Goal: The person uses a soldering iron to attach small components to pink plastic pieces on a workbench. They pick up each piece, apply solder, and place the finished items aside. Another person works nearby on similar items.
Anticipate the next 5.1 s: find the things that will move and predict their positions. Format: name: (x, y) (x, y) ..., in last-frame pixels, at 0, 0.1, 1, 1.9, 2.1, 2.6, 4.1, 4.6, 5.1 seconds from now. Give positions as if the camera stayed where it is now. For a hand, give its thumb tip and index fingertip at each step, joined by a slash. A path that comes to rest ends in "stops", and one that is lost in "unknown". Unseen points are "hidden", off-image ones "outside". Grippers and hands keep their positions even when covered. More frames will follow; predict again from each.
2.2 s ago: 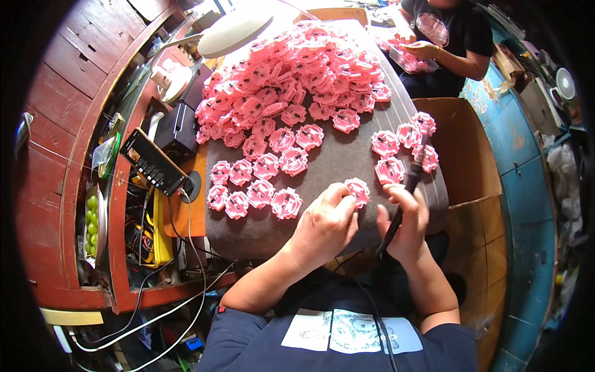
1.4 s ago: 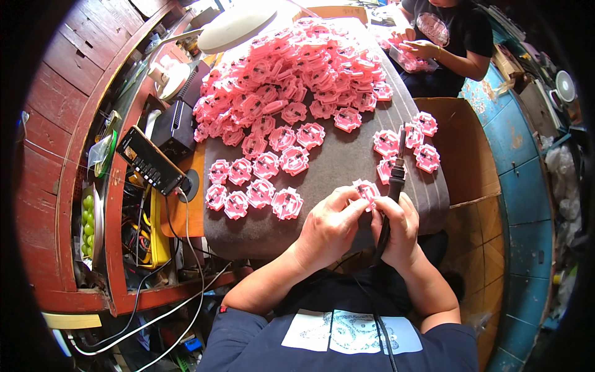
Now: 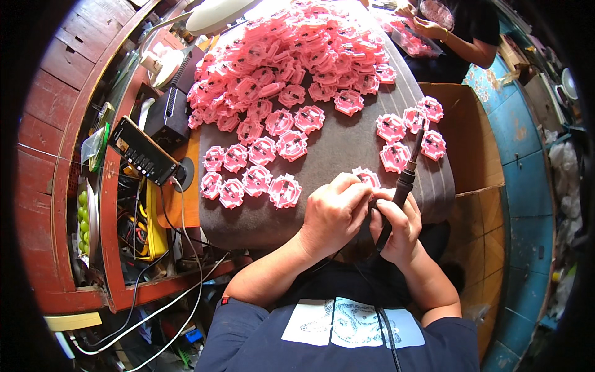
black soldering iron: (405, 182) (405, 182) (395, 236) (395, 236) (411, 224) (412, 184) (389, 159) (418, 132) (439, 127)
pink plastic piece: (366, 179) (366, 179) (365, 181) (365, 181) (365, 182) (365, 182) (367, 180) (391, 154) (423, 140)
pink plastic piece: (395, 156) (395, 156) (395, 156) (395, 156) (395, 156) (395, 156) (395, 156) (429, 146) hidden
pink plastic piece: (432, 144) (432, 144) (432, 144) (432, 144) (432, 144) (432, 144) (432, 144) (445, 143) hidden
pink plastic piece: (349, 102) (349, 102) (349, 102) (349, 102) (349, 102) (349, 102) (349, 102) (353, 99) (358, 173)
left hand: (366, 198)/(369, 190) (366, 199)/(368, 190) (365, 196)/(367, 190) (365, 197)/(367, 189) (363, 197)/(367, 190) (365, 198)/(367, 191) (363, 197)/(367, 186) (354, 113)/(349, 102) (367, 102)/(371, 93)
right hand: (373, 209)/(379, 201) (372, 209)/(379, 200) (393, 266)/(392, 250) (393, 264)/(393, 248) (405, 258)/(409, 239) (391, 211)/(395, 202) (364, 201)/(372, 169) (393, 167)/(405, 137) (412, 160)/(424, 131)

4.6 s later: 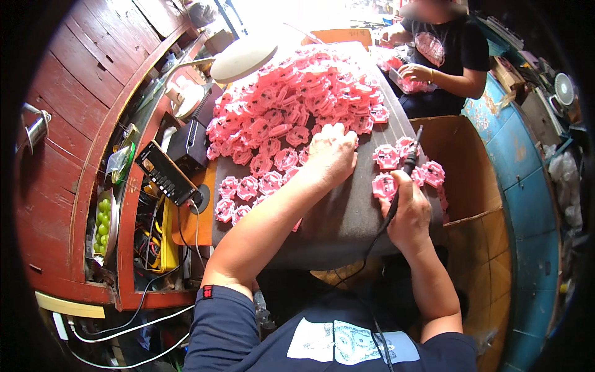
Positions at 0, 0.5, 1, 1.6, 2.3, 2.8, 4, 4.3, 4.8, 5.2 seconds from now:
black soldering iron: (408, 166) (426, 160) (406, 148) (424, 154) (428, 157) (428, 156) stops
pink plastic piece: (384, 186) (411, 172) hidden hidden hidden hidden hidden hidden hidden hidden
pink plastic piece: (405, 148) (405, 148) (417, 145) stops
pink plastic piece: (348, 139) (341, 198) stops
pink plastic piece: (362, 124) (365, 123) (367, 155) (365, 189) stops
pink plastic piece: (313, 156) (313, 156) (313, 156) (327, 160) (344, 165) (339, 177) stops
pink plastic piece: hidden hidden hidden hidden (332, 125) (338, 121) (362, 163) stops
pink plastic piece: hidden hidden hidden hidden hidden hidden (316, 167) (312, 180) stops
pink plastic piece: hidden hidden hidden hidden hidden hidden (330, 127) (330, 127) (337, 145) (335, 148)
left hand: (353, 151)/(349, 141) (365, 141)/(368, 133) (362, 177)/(369, 167) (321, 147)/(322, 139) (339, 163)/(341, 160) (352, 138)/(356, 136) (319, 154)/(317, 151) (323, 154)/(320, 153) (320, 155)/(333, 150) (335, 202)/(340, 183)
right hand: (386, 198)/(395, 171) (403, 190)/(410, 164) (389, 183)/(391, 155) (401, 186)/(410, 159) (404, 187)/(413, 162) (404, 185)/(413, 161) (406, 186)/(414, 163) stops

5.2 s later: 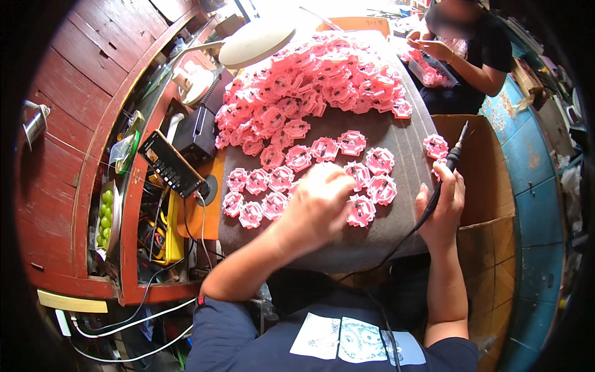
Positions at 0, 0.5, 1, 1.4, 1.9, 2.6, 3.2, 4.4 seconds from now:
black soldering iron: (453, 158) (422, 197) (404, 207) (392, 212) (409, 218) (387, 259) (385, 260) (410, 160)
left hand: (348, 201)/(355, 181) (365, 233)/(368, 210) (366, 225)/(368, 217) (362, 223)/(366, 217) stops
right hand: (425, 189)/(436, 165) (393, 228)/(402, 212) (375, 238)/(382, 226) (368, 239)/(372, 231) (381, 255)/(389, 237) (382, 291)/(383, 270) (381, 292)/(382, 272) (389, 206)/(392, 174)

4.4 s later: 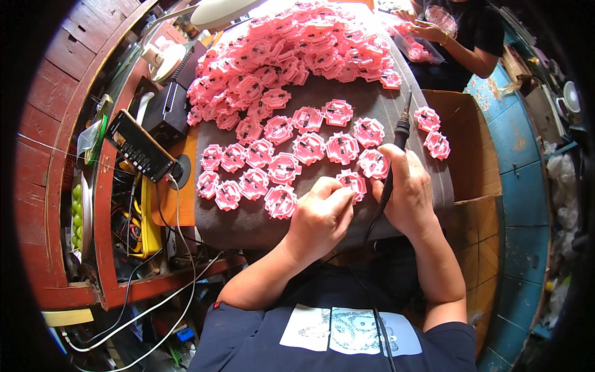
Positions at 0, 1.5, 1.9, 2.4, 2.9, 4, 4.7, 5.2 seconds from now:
black soldering iron: (402, 133) (415, 193) (414, 187) (414, 173) (427, 190) (432, 218) (404, 243) (402, 243)
pink plastic piece: (351, 184) (397, 159) stops
pink plastic piece: (374, 164) (378, 193) (373, 188) stops
left hand: (350, 202)/(352, 193) (367, 212)/(383, 198) (362, 210)/(372, 193) (367, 207)/(374, 194) (369, 206)/(373, 197) (366, 208)/(371, 199) stops
right hand: (379, 181)/(383, 147) (381, 218)/(392, 212) (372, 211)/(387, 200) (375, 204)/(389, 192) (381, 210)/(395, 201) (406, 274)/(426, 235) (401, 277)/(402, 255) (400, 274)/(400, 255)

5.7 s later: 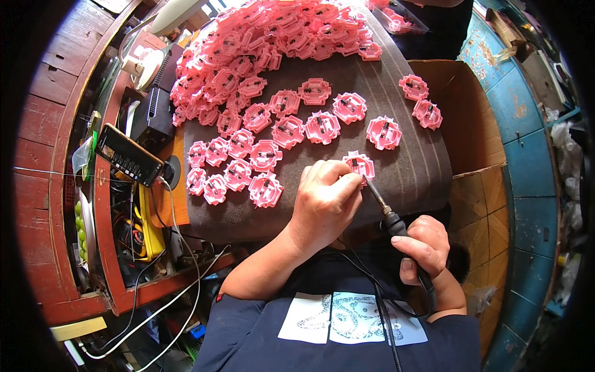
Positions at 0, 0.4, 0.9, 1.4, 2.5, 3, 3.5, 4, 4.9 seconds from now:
black soldering iron: (396, 225) (406, 220) (416, 193) (419, 176) (387, 136) (426, 110) (386, 141) (397, 163) (405, 186)
pink plastic piece: (384, 133) (384, 133) (384, 133) (384, 133) (384, 133) (411, 106) stops
pink plastic piece: (359, 166) (358, 168) (359, 168) (358, 168) (356, 166) (392, 133) stops
pink plastic piece: (323, 127) (323, 127) (323, 127) (323, 127) (323, 125) (342, 150) (349, 161) stops
left hand: (355, 187)/(359, 179) (356, 187)/(360, 179) (355, 188)/(360, 180) (355, 189)/(360, 179) (337, 160)/(338, 141) (346, 172)/(349, 154) (351, 185)/(357, 169) (349, 179)/(352, 170) (346, 182)/(350, 172)
right hand: (397, 255)/(393, 239) (404, 251)/(405, 233) (400, 227)/(406, 212) (385, 211)/(396, 197) (354, 181)/(366, 148) (390, 148)/(404, 117) (361, 182)/(361, 162) (359, 196)/(363, 183) (381, 252)/(401, 200)

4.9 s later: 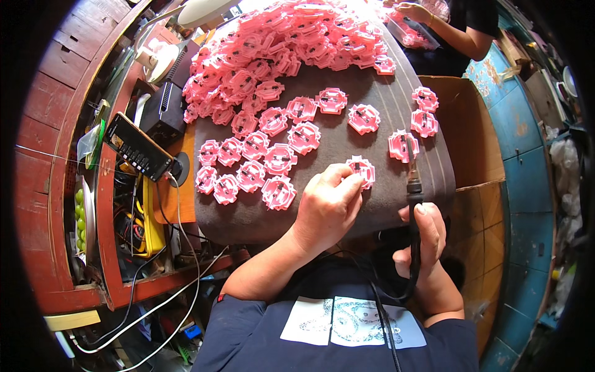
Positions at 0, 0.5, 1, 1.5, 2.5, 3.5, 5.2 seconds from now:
black soldering iron: (415, 195) (388, 226) (388, 228) (407, 217) (389, 91) (387, 88) (394, 154)
pink plastic piece: (361, 172) (360, 170) (360, 170) (360, 171) (360, 171) (361, 171) (379, 152)
pink plastic piece: (363, 118) (363, 118) (363, 118) (363, 118) (363, 118) (362, 115) (356, 175)
right hand: (389, 257)/(410, 208) (386, 258)/(388, 238) (386, 260)/(388, 240) (398, 250)/(406, 229) (391, 127)/(375, 104) (382, 119)/(373, 100) (371, 195)/(376, 176)

